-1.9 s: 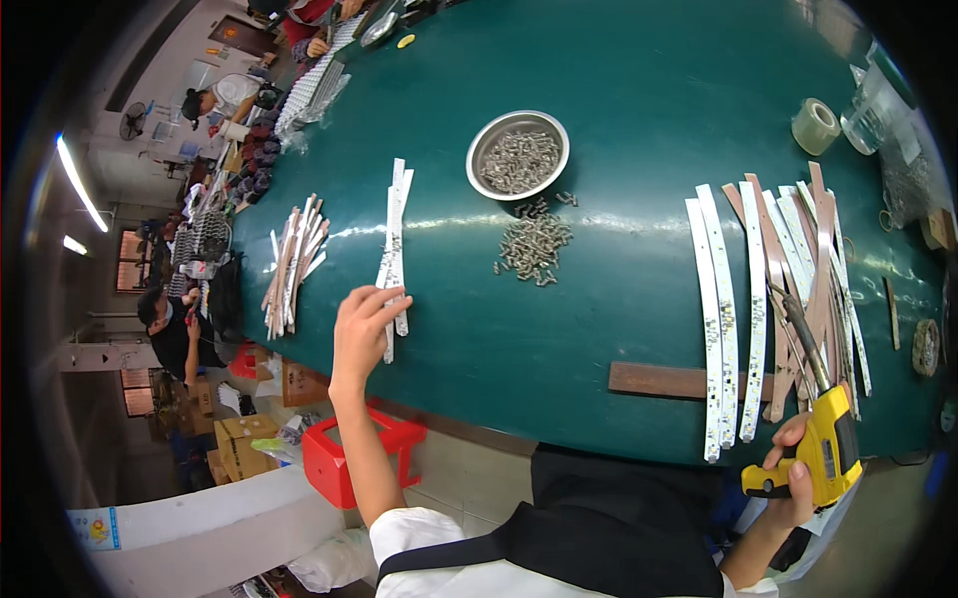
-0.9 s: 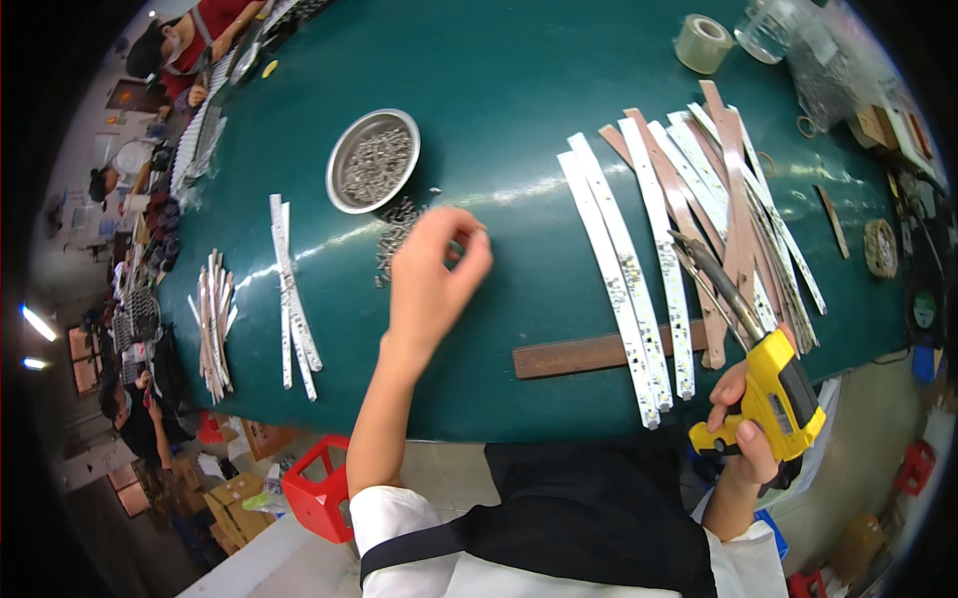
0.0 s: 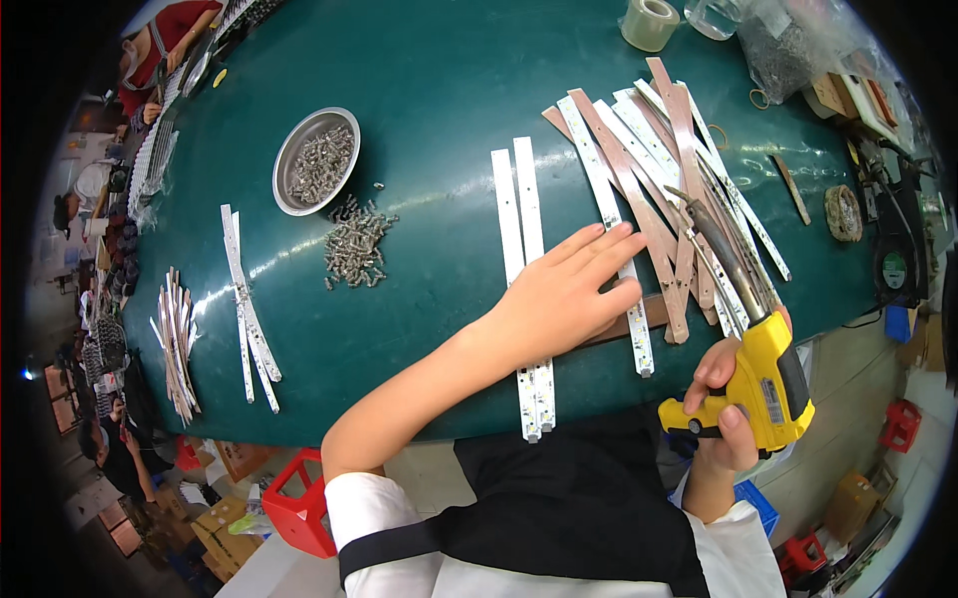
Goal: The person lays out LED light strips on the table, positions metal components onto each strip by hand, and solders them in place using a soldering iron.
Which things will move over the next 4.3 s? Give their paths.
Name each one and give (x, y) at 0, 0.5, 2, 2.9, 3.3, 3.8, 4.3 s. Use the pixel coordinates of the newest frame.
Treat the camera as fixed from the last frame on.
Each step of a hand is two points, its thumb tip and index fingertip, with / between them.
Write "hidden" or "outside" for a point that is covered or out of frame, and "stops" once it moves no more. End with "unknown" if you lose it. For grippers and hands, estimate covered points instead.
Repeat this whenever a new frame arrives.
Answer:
yellow soldering gun: (763, 371) (725, 318) (669, 374) (670, 379) (669, 379) (667, 379) (652, 383)
white LED strip: (536, 269) (520, 293) stops
white LED strip: (618, 232) (573, 279) (564, 284) stops
left hand: (612, 307)/(613, 293) (549, 338)/(553, 328) (480, 303)/(485, 289) (489, 308)/(492, 297) (489, 307)/(492, 296) (488, 310)/(496, 297) (484, 309)/(484, 289)
right hand: (730, 405)/(769, 303) (717, 365)/(687, 299) (644, 432)/(661, 312) (641, 436)/(661, 316) (641, 437)/(660, 316) (640, 436)/(656, 319) (628, 436)/(634, 332)

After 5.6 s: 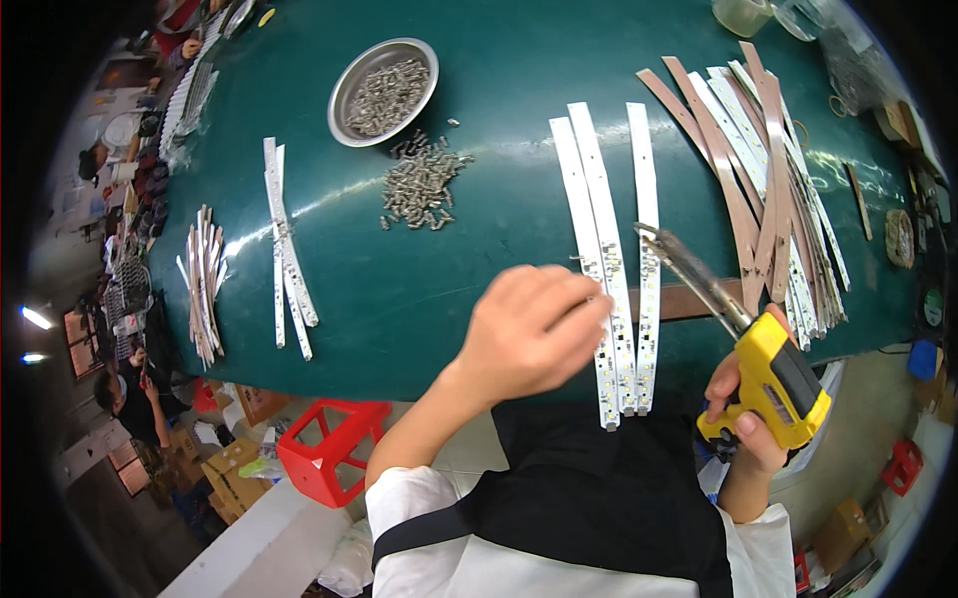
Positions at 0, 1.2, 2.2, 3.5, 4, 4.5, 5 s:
white LED strip: (590, 269) (556, 251) stops
small metal component: hidden hidden hidden (458, 153) (605, 243) stops
left hand: (587, 326)/(602, 304) (425, 193)/(423, 182) (449, 190)/(445, 180) (463, 156)/(458, 153) (600, 253)/(598, 231) (580, 246)/(590, 235) (579, 249)/(593, 237)
right hand: (740, 419)/(768, 300) (751, 412)/(777, 298) (752, 413)/(775, 307) (752, 413)/(774, 308) (746, 420)/(769, 309) (727, 416)/(748, 308) (721, 423)/(744, 307)

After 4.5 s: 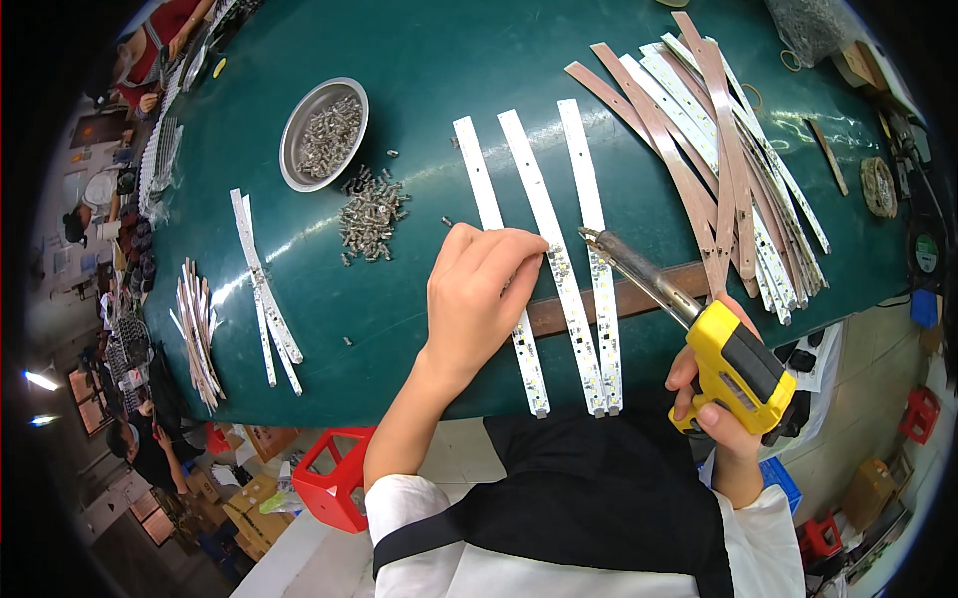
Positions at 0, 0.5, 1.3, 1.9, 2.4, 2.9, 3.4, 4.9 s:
yellow soldering gun: (729, 356) (725, 355) (710, 353) (697, 346) (738, 347) (747, 353) stops
white LED strip: (558, 262) (558, 262) (558, 262) (558, 262) (558, 262) (558, 262) (541, 273) (537, 274)
small metal component: (455, 142) (455, 142) (455, 142) (455, 142) (455, 142) (455, 141) (576, 248) (595, 234)
left hand: (529, 255)/(535, 243) (530, 257)/(539, 244) (532, 266)/(537, 245) (530, 259)/(534, 247) (521, 256)/(525, 237) (453, 146)/(446, 134) (565, 255)/(567, 247) (577, 243)/(583, 234)
right hand: (699, 408)/(715, 290) (694, 415)/(709, 291) (682, 409)/(694, 292) (675, 402)/(678, 293) (703, 408)/(725, 279) (716, 408)/(739, 283) stops

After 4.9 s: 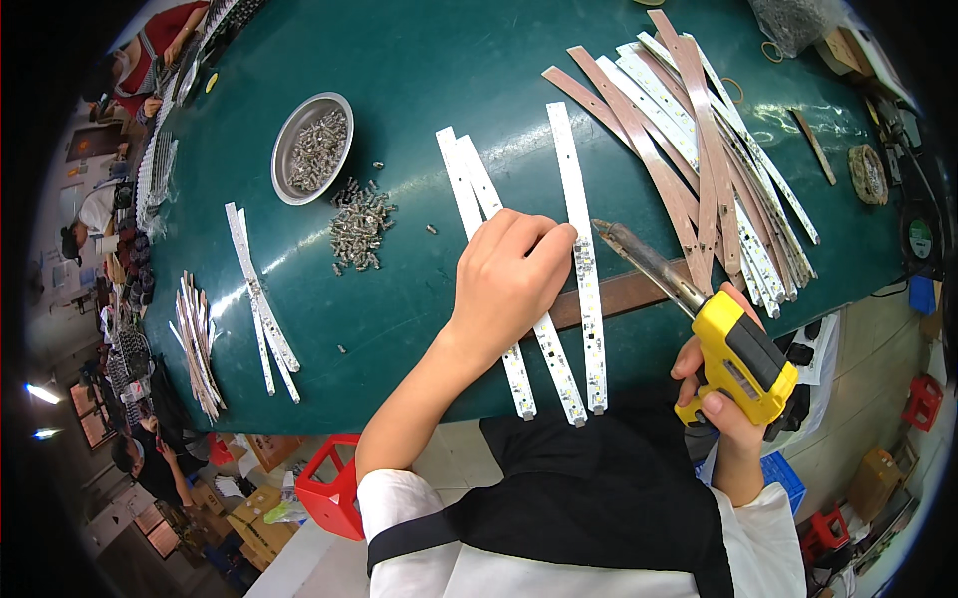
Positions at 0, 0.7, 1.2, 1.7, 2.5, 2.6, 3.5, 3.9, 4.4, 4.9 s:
yellow soldering gun: (733, 345) (738, 346) (740, 347) (741, 346) (721, 342) (720, 342) (717, 348) (719, 346) (724, 345) (756, 343)
right hand: (703, 397)/(719, 282) (708, 395)/(725, 283) (710, 398)/(728, 285) (711, 399)/(726, 283) (696, 398)/(708, 286) (695, 398)/(705, 286) (691, 397)/(701, 295) (693, 395)/(701, 296) (694, 395)/(707, 292) (716, 395)/(742, 281)

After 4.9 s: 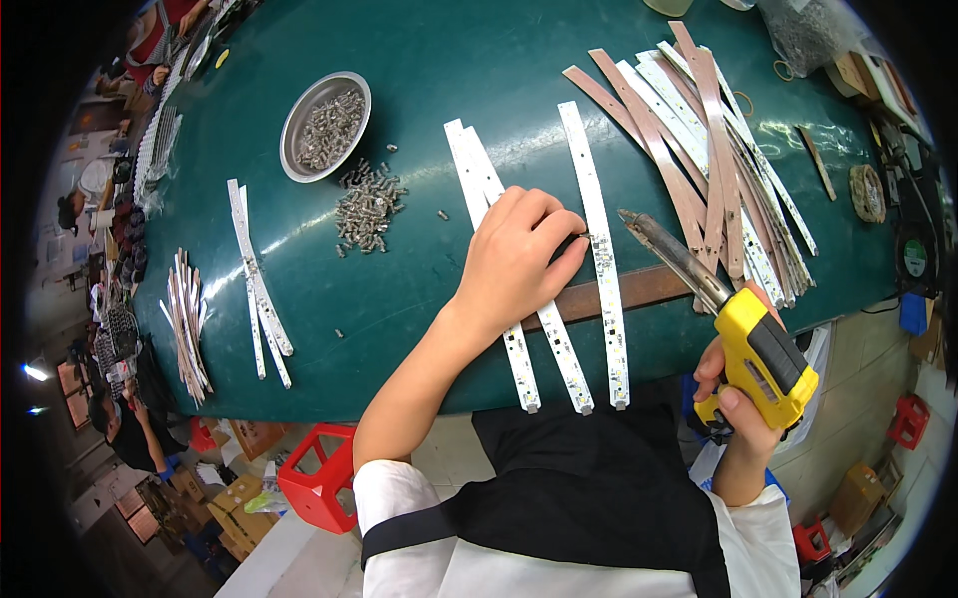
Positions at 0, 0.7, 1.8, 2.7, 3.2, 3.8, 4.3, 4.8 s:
yellow soldering gun: (757, 344) (766, 345) (786, 319) (852, 338) (859, 363) (848, 356) (845, 353) (836, 346)
white LED strip: (493, 263) (493, 263) (419, 233) (236, 294) stops
white LED strip: (528, 269) (528, 269) (444, 219) (247, 295) stops
white LED strip: (602, 253) (602, 253) (475, 208) (259, 291) stops
white LED strip with copper back: hidden (653, 165) (653, 165) (653, 165) (617, 192) (626, 154) (618, 183) (580, 190)
white LED strip with copper back: hidden (668, 169) (668, 169) (668, 169) (646, 185) (638, 159) (632, 185) (570, 201)
white LED strip with copper back: hidden (724, 151) (724, 151) (724, 151) (724, 151) (675, 152) (642, 188) (585, 193)
white LED strip with copper back: hidden hidden hidden (735, 165) (735, 165) (694, 156) (667, 200) (606, 198)
left hand: (576, 241)/(577, 233) (530, 243)/(528, 230) (500, 358)/(495, 323) (588, 258)/(627, 237) (653, 218)/(664, 205) (648, 170)/(675, 160) (618, 194)/(643, 184) (604, 218)/(636, 212)
right hand: (719, 392)/(745, 284) (732, 392)/(754, 285) (776, 366)/(760, 275) (832, 388)/(849, 299) (842, 402)/(854, 321) (833, 397)/(844, 307) (830, 394)/(840, 305) (821, 392)/(828, 301)

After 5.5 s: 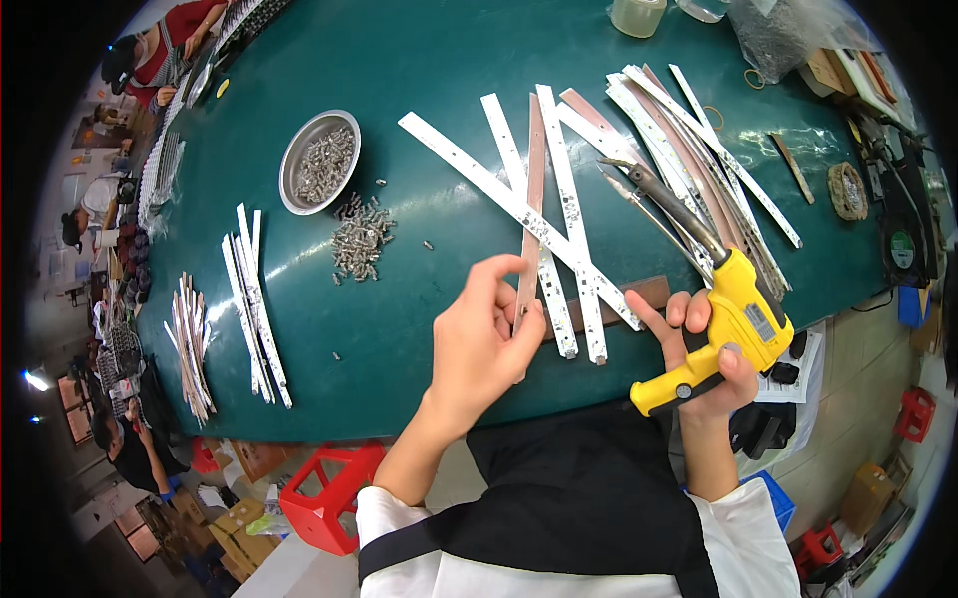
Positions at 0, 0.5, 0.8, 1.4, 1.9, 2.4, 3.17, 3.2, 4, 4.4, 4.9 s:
yellow soldering gun: (741, 306) (734, 326) (750, 331) (751, 341) (757, 349) (750, 322) (767, 322) (769, 323) (742, 275) (656, 327) (648, 366)
white LED strip with copper back: (524, 214) (560, 224) (565, 219) (565, 219) (583, 215) (566, 221) (576, 212) (576, 211) (563, 220) stops
white LED strip with copper back: (536, 232) (536, 232) (536, 232) (536, 232) (523, 227) (509, 227) (508, 235) stops
white LED strip with copper back: (533, 217) (563, 227) (565, 229) (550, 235) (554, 240) (534, 255) stops
white LED strip with copper back: (575, 224) (575, 224) (575, 224) (575, 224) (575, 224) (575, 224) (575, 224) (575, 224) (596, 244) (592, 251) (583, 248)
white LED strip with copper back: hidden hidden hidden (654, 185) (654, 185) (654, 185) (654, 185) (654, 185) (654, 185) (604, 231) (604, 234)
left hand: (532, 305)/(515, 265) (602, 302)/(595, 286) (594, 295)/(580, 248) (570, 279)/(577, 255) (595, 284)/(600, 233) (573, 306)/(576, 244) (614, 312)/(622, 233) (618, 311)/(629, 232) (614, 319)/(624, 259) (583, 317)/(585, 246) (601, 360)/(601, 286)
right hand: (727, 355)/(704, 262) (722, 377)/(703, 298) (741, 390)/(714, 301) (729, 398)/(728, 283) (732, 406)/(734, 292) (733, 373)/(714, 288) (747, 378)/(736, 286) (750, 377)/(737, 291) (727, 306)/(773, 235) (636, 357)/(688, 284) (616, 390)/(672, 330)

